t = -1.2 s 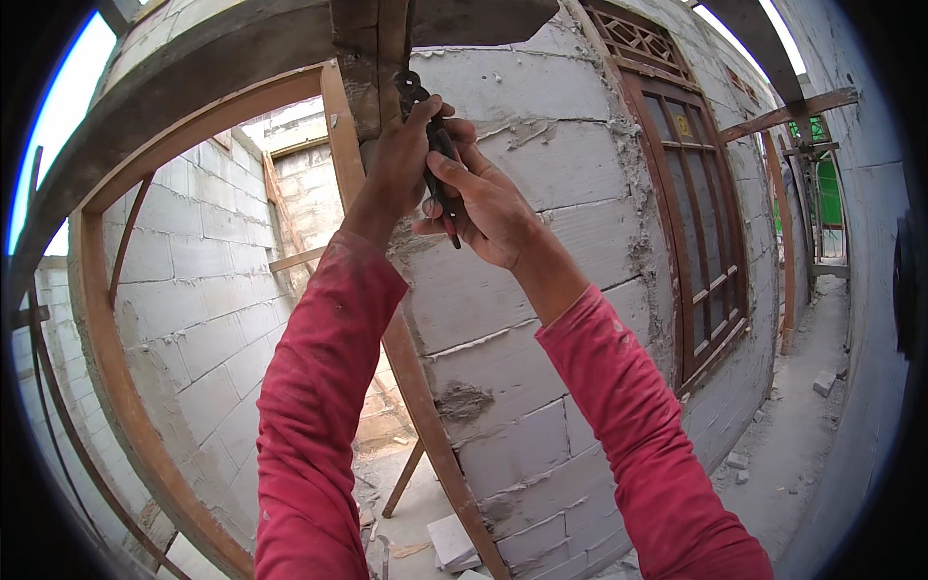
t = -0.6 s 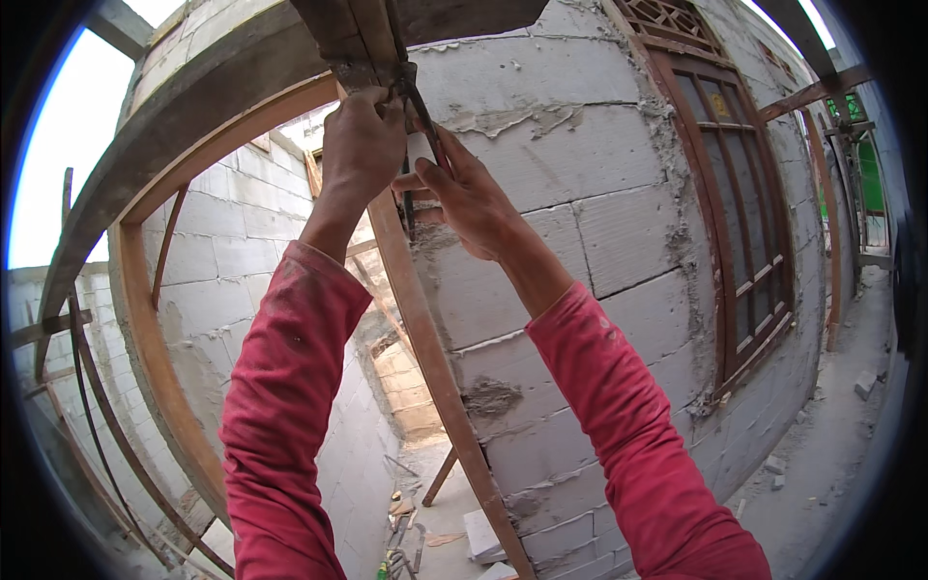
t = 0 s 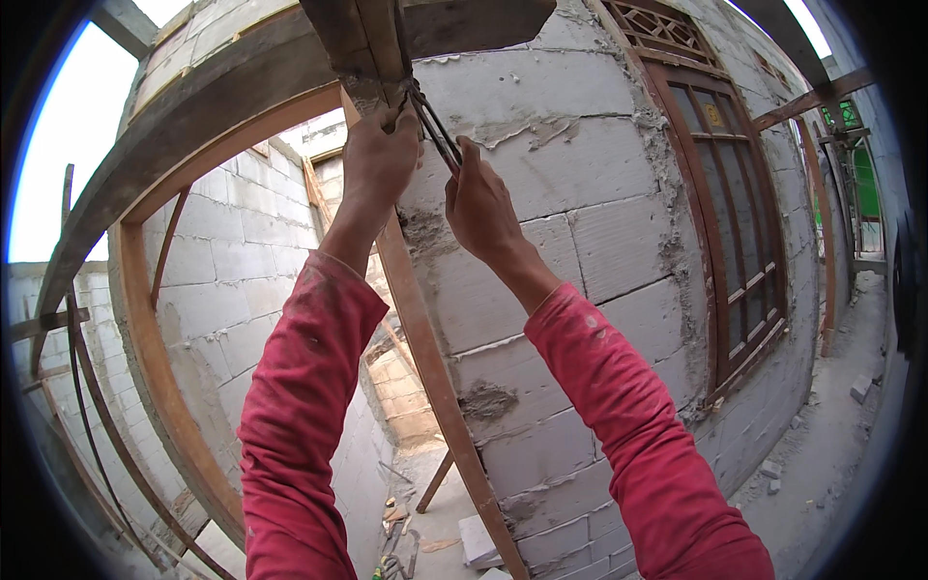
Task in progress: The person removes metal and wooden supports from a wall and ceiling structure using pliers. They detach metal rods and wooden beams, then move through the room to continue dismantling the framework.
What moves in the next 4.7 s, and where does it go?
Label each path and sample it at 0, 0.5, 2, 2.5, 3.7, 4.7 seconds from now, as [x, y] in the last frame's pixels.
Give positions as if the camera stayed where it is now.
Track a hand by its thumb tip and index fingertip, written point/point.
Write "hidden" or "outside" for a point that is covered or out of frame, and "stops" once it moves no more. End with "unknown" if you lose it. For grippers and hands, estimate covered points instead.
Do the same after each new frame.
black long-handled pincer pliers: [435, 130] [429, 148] [449, 132] [449, 133] [472, 122] [381, 118]
short twisted metal wire: hidden hidden [413, 104] [411, 104] [417, 108] [436, 128]
left hand: [412, 110]/[409, 124] [442, 102]/[421, 117] [408, 122]/[428, 128] [408, 122]/[429, 126] [410, 126]/[432, 139] [416, 142]/[407, 157]
right hand: [448, 177]/[454, 143] [434, 172]/[426, 152] [459, 156]/[453, 135] [457, 151]/[452, 144] [498, 149]/[497, 137] [364, 178]/[359, 168]

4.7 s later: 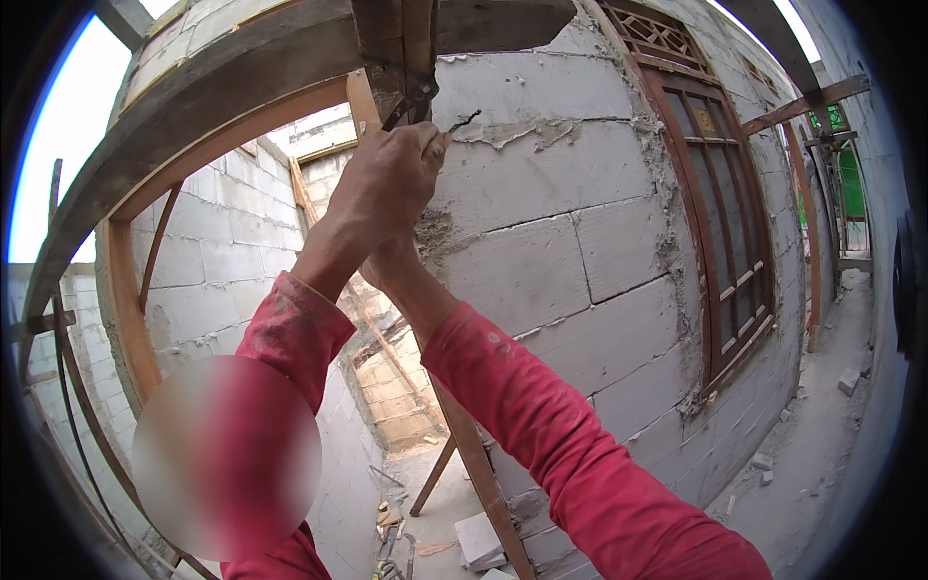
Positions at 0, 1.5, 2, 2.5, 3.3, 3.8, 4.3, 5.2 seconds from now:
black long-handled pincer pliers: [397, 113] [385, 128] [382, 126] [462, 141] [457, 152] [466, 144] [495, 81] [403, 92]
short twisted metal wire: [460, 125] [285, 376] [310, 389] [365, 431] hidden hidden hidden hidden
left hand: [441, 138]/[427, 153] [272, 396]/[279, 408] [297, 403]/[301, 415] [357, 448]/[363, 455] [393, 127]/[400, 126] [419, 110]/[435, 111] [438, 89]/[445, 84] [293, 282]/[310, 275]
right hand: [378, 173]/[371, 163] [374, 116]/[353, 118] [366, 126]/[343, 135] [464, 160]/[455, 158] [476, 164]/[450, 168] [484, 134]/[467, 150] [500, 64]/[501, 84] [368, 91]/[368, 89]

